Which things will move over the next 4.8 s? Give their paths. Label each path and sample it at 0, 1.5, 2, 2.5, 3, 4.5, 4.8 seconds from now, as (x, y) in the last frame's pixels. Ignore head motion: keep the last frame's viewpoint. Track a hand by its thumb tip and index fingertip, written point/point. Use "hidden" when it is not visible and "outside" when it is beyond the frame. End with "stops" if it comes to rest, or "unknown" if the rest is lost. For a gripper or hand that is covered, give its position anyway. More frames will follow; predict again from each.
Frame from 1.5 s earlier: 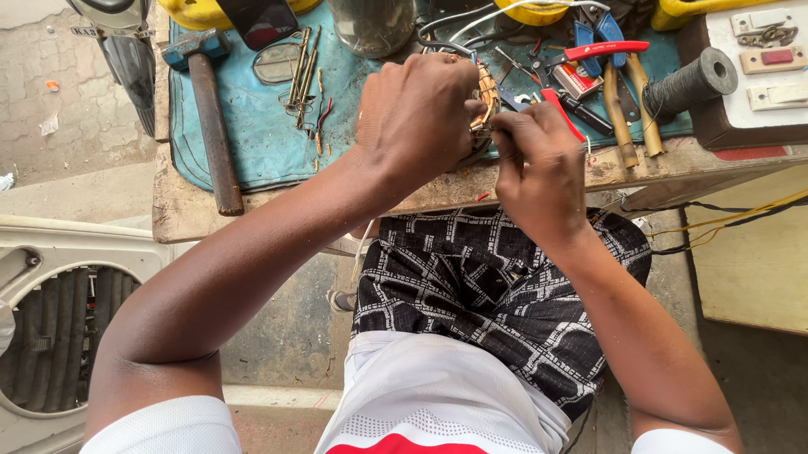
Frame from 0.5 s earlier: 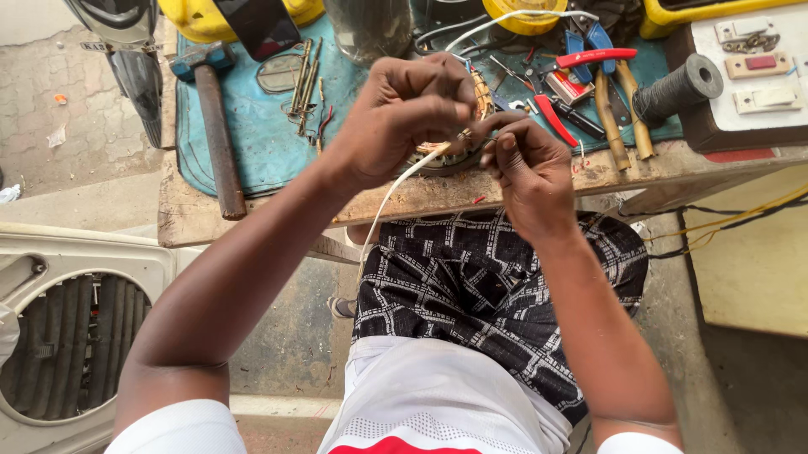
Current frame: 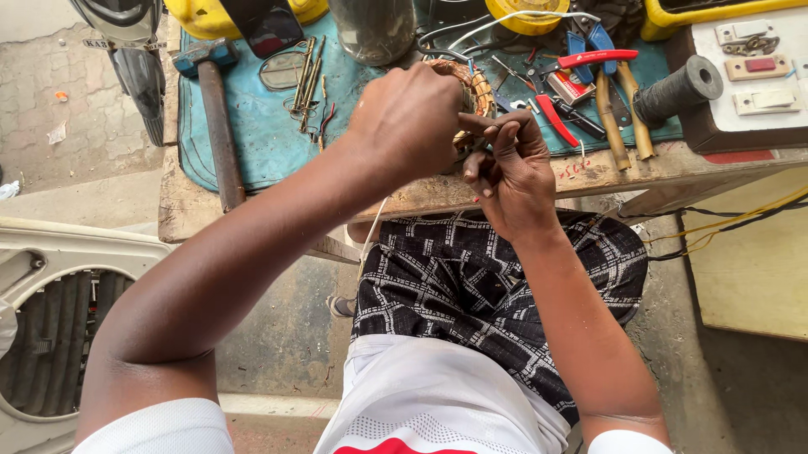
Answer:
copper-wound motor stator with white leads: (465, 103) (449, 100) (440, 99) (442, 98) (443, 98) (453, 107) (453, 107)
left hand: (440, 142)/(430, 126) (474, 114)/(472, 137) (465, 133)/(463, 128) (461, 127)/(456, 131) (470, 129)/(464, 140) (463, 117)/(434, 117) (476, 112)/(468, 130)
right hand: (516, 126)/(498, 134) (505, 151)/(489, 149) (478, 114)/(475, 112) (485, 126)/(483, 110) (479, 136)/(480, 117) (494, 128)/(493, 138) (494, 152)/(488, 149)

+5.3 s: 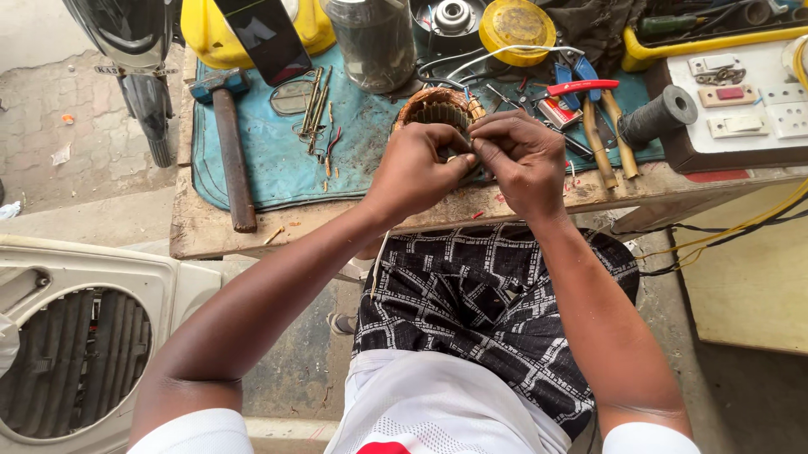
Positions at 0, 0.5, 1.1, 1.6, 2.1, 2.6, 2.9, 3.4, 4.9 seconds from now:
left hand: (467, 161)/(462, 155) (463, 171)/(466, 147) (480, 150)/(474, 154) (450, 144)/(447, 143) (456, 137)/(439, 150) (460, 146)/(437, 157) (460, 138)/(440, 155) (496, 174)/(482, 179) (468, 150)/(471, 143)
right hand: (476, 137)/(473, 132) (478, 139)/(469, 133) (478, 156)/(487, 143) (485, 164)/(490, 154) (493, 145)/(487, 153) (489, 143)/(489, 157) (493, 146)/(491, 151) (487, 167)/(487, 153) (579, 137)/(587, 101)

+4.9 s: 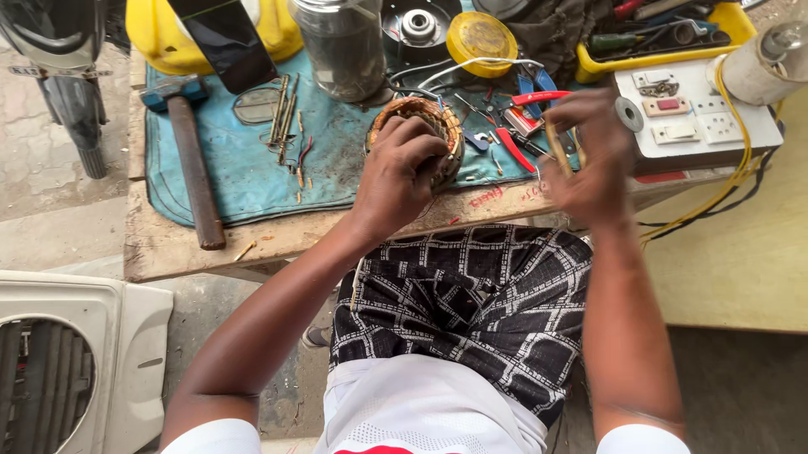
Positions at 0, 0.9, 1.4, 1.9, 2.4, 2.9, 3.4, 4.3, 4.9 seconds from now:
red-handled wire cutter: (519, 117) (537, 115) (550, 213) (461, 225) (445, 221) (443, 218) (439, 216) (428, 227) (531, 53)
piece of thin dark binding thread: hidden hidden (425, 159) (422, 161) (419, 163) (420, 168) (419, 170) (400, 154) (412, 204)
left hand: (440, 158)/(443, 152) (430, 158)/(428, 148) (431, 157)/(435, 153) (427, 162)/(441, 158) (429, 165)/(442, 159) (429, 165)/(441, 161) (430, 165)/(442, 162) (424, 149)/(429, 144) (434, 256)/(454, 228)
right hand: (543, 145)/(550, 112) (533, 131)/(554, 96) (517, 223)/(535, 219) (469, 236)/(435, 218) (458, 233)/(420, 212) (453, 230)/(421, 215) (448, 228)/(418, 215) (433, 233)/(400, 232) (507, 60)/outside

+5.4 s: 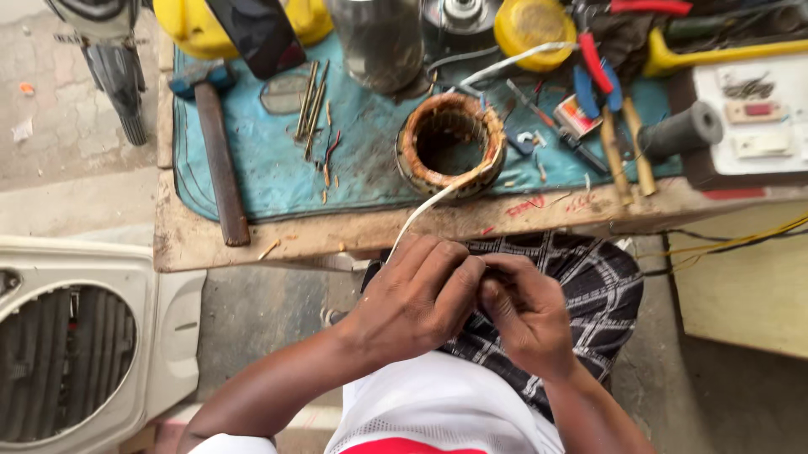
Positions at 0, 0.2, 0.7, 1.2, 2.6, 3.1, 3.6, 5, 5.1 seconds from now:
copper-wound motor stator with white leads: (451, 144) (451, 144) (451, 144) (451, 144) hidden hidden (472, 163) (451, 133) (451, 130)
piece of thin dark binding thread: (454, 258) (458, 277) hidden hidden (506, 212) (473, 202) (468, 192) hidden hidden
left hand: (464, 297)/(475, 260) (431, 299)/(444, 268) (293, 200)/(279, 209) (427, 213)/(416, 190) unknown
right hand: (483, 283)/(474, 258) (478, 288)/(474, 278) (609, 199)/(605, 184) (487, 179)/(482, 165) (502, 222)/(507, 220) (482, 215)/(487, 213) (470, 200)/(475, 198) (503, 173)/(484, 168) (495, 173)/(481, 165)

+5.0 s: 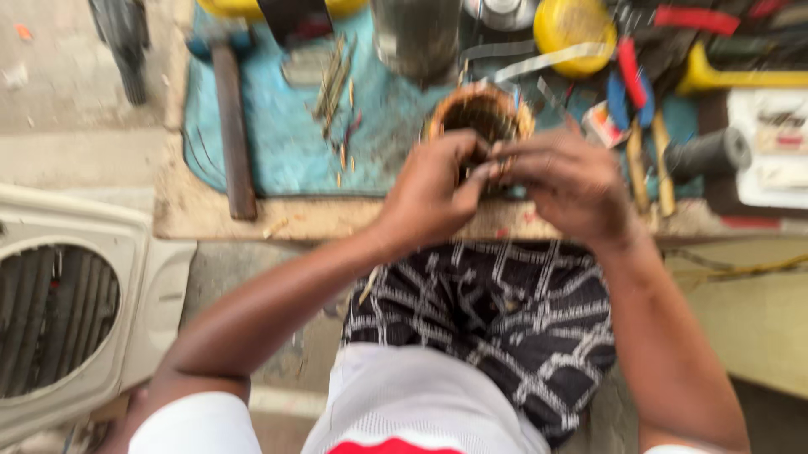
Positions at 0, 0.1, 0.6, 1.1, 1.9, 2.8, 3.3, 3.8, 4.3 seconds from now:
left hand: (491, 165)/(490, 162) (492, 164)/(489, 161) (487, 179)/(481, 154) (489, 175)/(473, 151) (495, 218)/(486, 203) (503, 178)/(494, 165) (471, 162)/(478, 153) (478, 154)/(470, 154) (493, 156)/(483, 162)
right hand: (526, 176)/(509, 168) (517, 175)/(506, 165) (503, 171)/(509, 158) (507, 177)/(510, 170) (497, 143)/(504, 144) (514, 186)/(512, 173) (510, 167)/(498, 173) (514, 162)/(510, 178) (519, 186)/(507, 180)

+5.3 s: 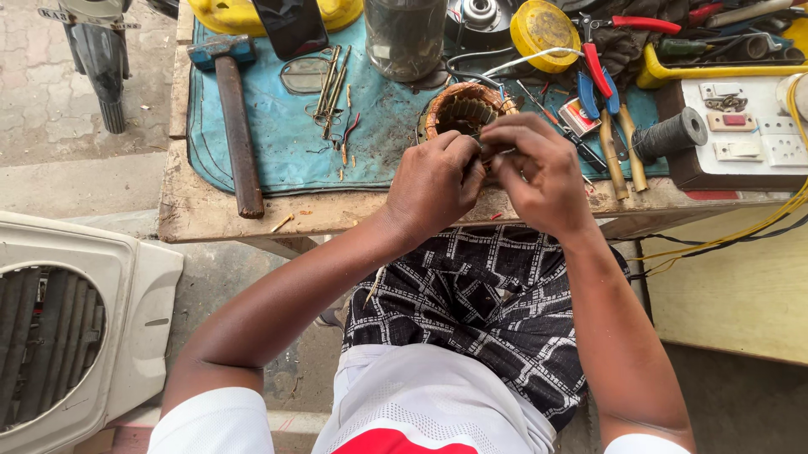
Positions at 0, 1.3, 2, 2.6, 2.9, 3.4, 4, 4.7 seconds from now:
left hand: (483, 164)/(473, 158) (483, 153)/(471, 164) (466, 149)/(467, 147) (471, 156)/(468, 152) (470, 155)/(461, 153) (474, 152)/(471, 155) (481, 165)/(472, 156) (463, 178)/(473, 150)
right hand: (498, 156)/(484, 141) (485, 162)/(493, 145) (490, 169)/(488, 166) (492, 169)/(501, 173) (489, 175)/(498, 179) (499, 171)/(495, 167) (487, 152)/(488, 146) (481, 154)/(482, 141)

